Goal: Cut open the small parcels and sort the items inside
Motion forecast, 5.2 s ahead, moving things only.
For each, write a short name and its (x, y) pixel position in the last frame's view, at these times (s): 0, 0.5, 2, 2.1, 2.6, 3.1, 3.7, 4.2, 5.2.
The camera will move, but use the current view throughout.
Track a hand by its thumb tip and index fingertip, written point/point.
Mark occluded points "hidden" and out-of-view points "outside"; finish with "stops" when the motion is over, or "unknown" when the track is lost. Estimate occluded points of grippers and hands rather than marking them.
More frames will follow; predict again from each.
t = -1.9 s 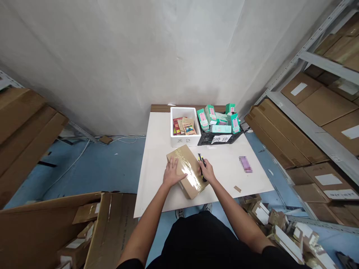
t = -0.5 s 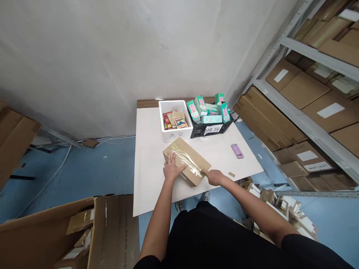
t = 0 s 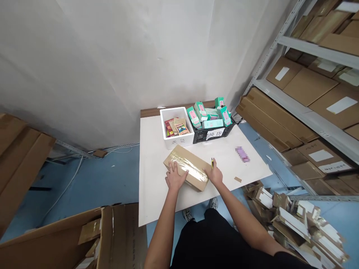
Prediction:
taped brown cardboard box: (188, 167) (188, 164) (188, 163) (189, 162) (201, 162) (208, 160) (215, 154) stops
yellow and black utility knife: (213, 165) (215, 159) (211, 168) (211, 162) (217, 155) (218, 151) (238, 166) (239, 158) (242, 168)
left hand: (187, 169)/(175, 161) (185, 165)/(179, 160) (175, 157)/(172, 151) (175, 159)/(171, 153) (192, 160)/(190, 153) (204, 162)/(192, 159) (221, 166)/(216, 150) (230, 164)/(218, 152) (227, 164)/(215, 152)
right hand: (204, 168)/(214, 159) (213, 152)/(213, 155) (205, 166)/(211, 167) (206, 161)/(211, 161) (214, 152)/(217, 154) (217, 156)/(221, 150) (240, 157)/(240, 162) (240, 149)/(242, 155) (246, 160)/(245, 166)

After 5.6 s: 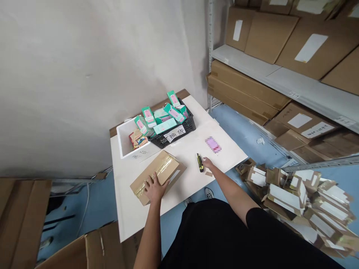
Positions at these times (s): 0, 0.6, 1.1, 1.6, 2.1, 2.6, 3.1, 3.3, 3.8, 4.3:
taped brown cardboard box: (156, 177) (158, 175) (157, 174) (157, 176) (160, 176) (159, 182) (158, 182) (163, 181) (164, 184) (164, 180)
left hand: (169, 179)/(154, 174) (156, 178)/(144, 171) (152, 175)/(142, 170) (153, 176)/(141, 171) (148, 176)/(147, 178) (142, 183)/(144, 188) (141, 186)/(141, 177) (152, 188)/(156, 184) (160, 216)/(157, 191) (163, 212)/(161, 201)
right hand: (202, 162)/(203, 159) (169, 167)/(175, 158) (200, 150)/(203, 146) (208, 153)/(208, 150) (168, 171)/(171, 161) (163, 172)/(172, 157) (178, 167)/(181, 153) (175, 171)/(171, 165) (171, 164)/(165, 152) (170, 157)/(167, 147)

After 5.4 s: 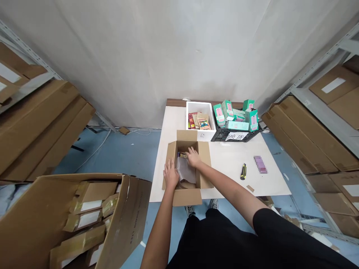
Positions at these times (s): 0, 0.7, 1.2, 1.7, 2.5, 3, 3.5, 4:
taped brown cardboard box: (187, 168) (190, 169) (189, 169) (178, 164) (173, 159) stops
book with colorful dark cover: (186, 167) (185, 165) (184, 168) (217, 154) (220, 162) (217, 157) (219, 156) hidden
translucent plastic wrap: (186, 171) (187, 174) (186, 173) (199, 158) (206, 161) (207, 159) (222, 160) (213, 163)
left hand: (175, 169)/(173, 157) (176, 172)/(174, 159) (176, 171)/(173, 157) (167, 166)/(164, 152) (184, 162)/(185, 152) (214, 175)/(216, 169) (209, 170)/(207, 167) unknown
right hand: (188, 159)/(184, 151) (185, 164)/(181, 154) (187, 160)/(182, 159) (217, 139)/(214, 137) (220, 160)/(215, 151) (210, 171)/(208, 162) (235, 162)/(235, 155) (228, 174)/(225, 163)

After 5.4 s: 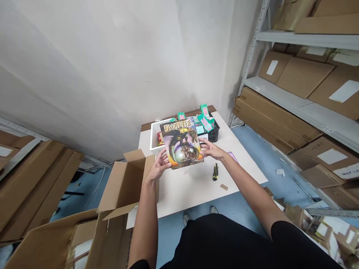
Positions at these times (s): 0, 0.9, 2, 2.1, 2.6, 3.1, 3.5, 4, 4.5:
book with colorful dark cover: (182, 143) (185, 140) (179, 136) (180, 139) (181, 141) (185, 140) (188, 141) stops
left hand: (171, 164)/(168, 148) (176, 162)/(172, 146) (194, 148)/(182, 139) (190, 148)/(181, 141) (173, 152)/(169, 138) (177, 155)/(171, 139) (179, 154)/(173, 139) stops
right hand: (200, 153)/(196, 140) (205, 152)/(201, 139) (195, 156)/(190, 142) (193, 157)/(189, 143) (204, 150)/(199, 137) (207, 152)/(205, 138) (210, 151)/(207, 138) (212, 151)/(208, 137) (214, 151)/(209, 137)

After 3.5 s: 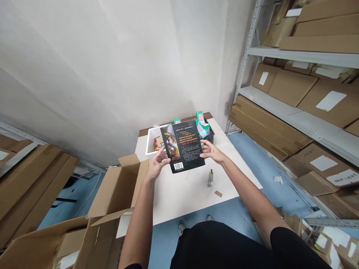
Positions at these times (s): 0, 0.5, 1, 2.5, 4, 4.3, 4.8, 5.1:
book with colorful dark cover: (182, 146) (184, 147) (184, 146) (176, 143) (161, 137) stops
translucent plastic wrap: (203, 178) (203, 178) (203, 178) (203, 178) (203, 178) (201, 177) (184, 184) (174, 181)
left hand: (170, 159)/(165, 144) (171, 159)/(166, 144) (172, 159)/(168, 143) (181, 152)/(175, 143) (158, 161)/(160, 157) (184, 188)/(184, 183) (180, 192)/(173, 188) (171, 189)/(171, 181)
right hand: (200, 157)/(198, 143) (202, 156)/(199, 143) (204, 156)/(200, 143) (182, 161)/(178, 150) (195, 175)/(194, 172) (202, 193)/(200, 186) (193, 190)/(189, 187) (175, 187)/(176, 184)

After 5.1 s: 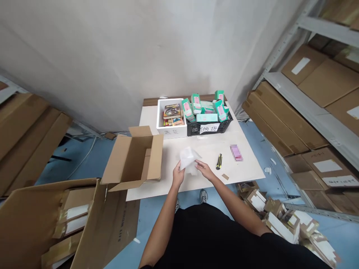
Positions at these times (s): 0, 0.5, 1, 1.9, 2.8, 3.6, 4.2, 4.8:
taped brown cardboard box: (135, 158) (134, 161) (141, 161) (257, 166) outside hidden hidden hidden
translucent plastic wrap: (189, 159) (143, 144) (141, 172) (141, 172) hidden hidden hidden hidden
left hand: (188, 167)/(186, 159) (130, 177)/(128, 168) (137, 187)/(135, 183) (235, 190)/(235, 188) (333, 238)/(344, 239) (176, 200)/(175, 187) outside (61, 261)/(53, 258)
right hand: (194, 166)/(192, 162) (146, 151)/(151, 144) (145, 183)/(144, 176) (260, 205)/(258, 203) outside (206, 187)/(203, 177) (78, 252)/(59, 252) (74, 225)/(63, 224)

